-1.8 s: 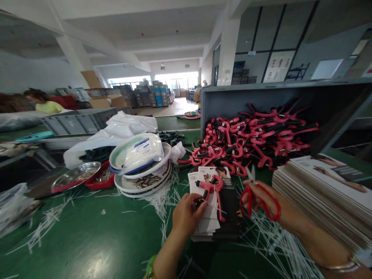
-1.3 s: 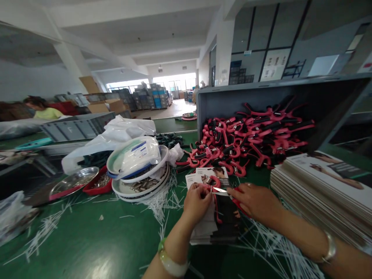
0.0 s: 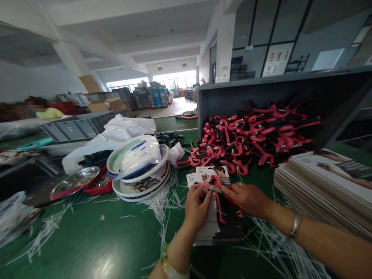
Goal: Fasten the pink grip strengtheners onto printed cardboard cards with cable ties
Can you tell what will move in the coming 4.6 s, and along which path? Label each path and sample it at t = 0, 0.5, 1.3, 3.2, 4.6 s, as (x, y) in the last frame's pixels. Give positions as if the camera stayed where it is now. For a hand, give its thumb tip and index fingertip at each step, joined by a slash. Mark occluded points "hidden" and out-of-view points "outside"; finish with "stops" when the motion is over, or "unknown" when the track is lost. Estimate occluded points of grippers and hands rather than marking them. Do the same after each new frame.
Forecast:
red scissors: (228, 193) (232, 204) (227, 199) hidden hidden
pink grip strengthener tied to printed card: (216, 198) (213, 197) (212, 199) hidden (93, 246)
left hand: (210, 191)/(210, 198) (202, 202)/(199, 200) (204, 205)/(201, 201) unknown
right hand: (234, 194)/(221, 189) (233, 213)/(226, 204) (229, 216)/(221, 204) (271, 191)/(269, 193) (241, 178)/(246, 180)

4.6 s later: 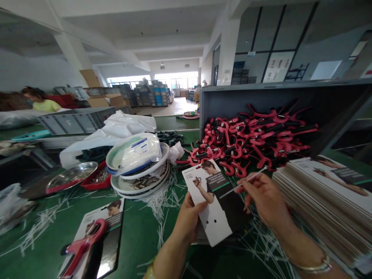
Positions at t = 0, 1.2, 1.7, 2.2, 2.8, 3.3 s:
printed cardboard card: (214, 200) (203, 188) (212, 202) (199, 203) (172, 203) (173, 201)
white cable tie: (244, 182) (225, 198) hidden hidden (186, 196) (186, 194)
left hand: (208, 202)/(199, 187) (211, 197)/(207, 192) (203, 203)/(203, 201) (191, 198)/(195, 197) (182, 195)/(181, 195) (186, 195)/(184, 197)
right hand: (241, 179)/(246, 182) (210, 193)/(216, 201) (221, 190)/(222, 195) unknown

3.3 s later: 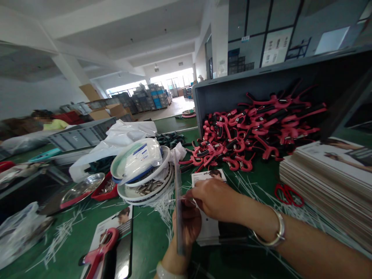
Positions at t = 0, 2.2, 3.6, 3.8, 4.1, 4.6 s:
printed cardboard card: (178, 204) (211, 199) (213, 195) (218, 197) (216, 195) (207, 189)
white cable tie: (187, 197) (207, 206) hidden hidden hidden hidden
white cable tie: hidden hidden (270, 180) (261, 179) (237, 190) (214, 207)
left hand: (188, 197)/(187, 199) (201, 196)/(201, 199) (200, 201)/(193, 195) (202, 203)/(198, 196) (203, 203)/(197, 196) (204, 204)/(197, 190)

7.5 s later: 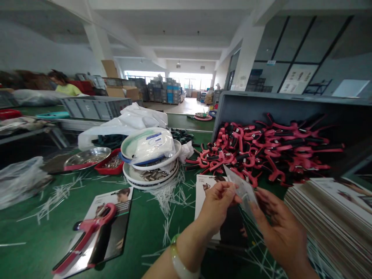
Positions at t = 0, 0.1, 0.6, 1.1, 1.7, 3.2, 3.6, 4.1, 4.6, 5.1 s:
printed cardboard card: (244, 194) (244, 196) (239, 194) (226, 196) (221, 204) (220, 203) (217, 206) (222, 209) (226, 210) (226, 210)
pink and black grip strengthener: hidden hidden hidden hidden (244, 176) hidden (226, 200) (225, 201) (227, 202) (223, 204)
left hand: (237, 187)/(237, 190) (244, 192)/(241, 196) (240, 191)/(238, 198) (222, 208)/(219, 202) (208, 207)/(205, 193) (209, 212)/(207, 200) (211, 214)/(204, 193) (207, 201)/(200, 185) (227, 184)/(223, 190) (227, 188)/(227, 188)
right hand: (252, 204)/(255, 188) (253, 204)/(260, 187) (251, 215)/(253, 202) (226, 229)/(218, 222) (222, 221)/(217, 208) unknown

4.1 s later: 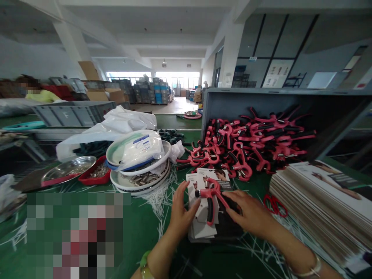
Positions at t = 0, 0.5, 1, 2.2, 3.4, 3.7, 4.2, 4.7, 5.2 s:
left hand: (198, 197)/(191, 182) (217, 178)/(214, 185) (217, 183)/(217, 183) (213, 187)/(219, 186) (212, 191)/(212, 184) (215, 189)/(212, 182) (204, 185)/(200, 177) (202, 201)/(205, 200) (201, 200)/(207, 197)
right hand: (230, 207)/(222, 193) (228, 208)/(219, 197) (218, 199)/(215, 201) (216, 187)/(217, 194) (218, 187)/(214, 189) (218, 197)/(217, 202) (227, 211)/(220, 210) (210, 200)/(211, 202) (210, 198)/(210, 200)

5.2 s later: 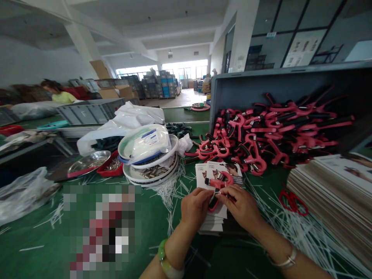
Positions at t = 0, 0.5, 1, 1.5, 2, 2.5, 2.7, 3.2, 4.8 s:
red scissors: (293, 202) (293, 202) (293, 202) (293, 202) (293, 202) (293, 202) (293, 202) (293, 202) (298, 209)
printed cardboard card: (223, 199) (223, 199) (223, 199) (223, 199) (231, 194) (230, 192) (230, 193) (229, 193) (232, 196)
white cable tie: (218, 194) (218, 194) (217, 195) (221, 197) (220, 196) (222, 197) (227, 194) (224, 197) hidden
left hand: (209, 195)/(215, 192) (209, 196)/(214, 193) (214, 197)/(217, 193) (220, 199)/(221, 196) (215, 197)/(213, 192) (216, 195)/(209, 190) (214, 195)/(210, 192) (215, 198)/(212, 192) (228, 193)/(227, 194)
right hand: (218, 194)/(219, 196) (216, 195)/(221, 200) (214, 198)/(220, 200) (226, 196)/(224, 200) (229, 197)/(225, 199) (225, 204)/(223, 209) (227, 208)/(226, 213) (225, 209)/(222, 204) (282, 204)/(274, 197)

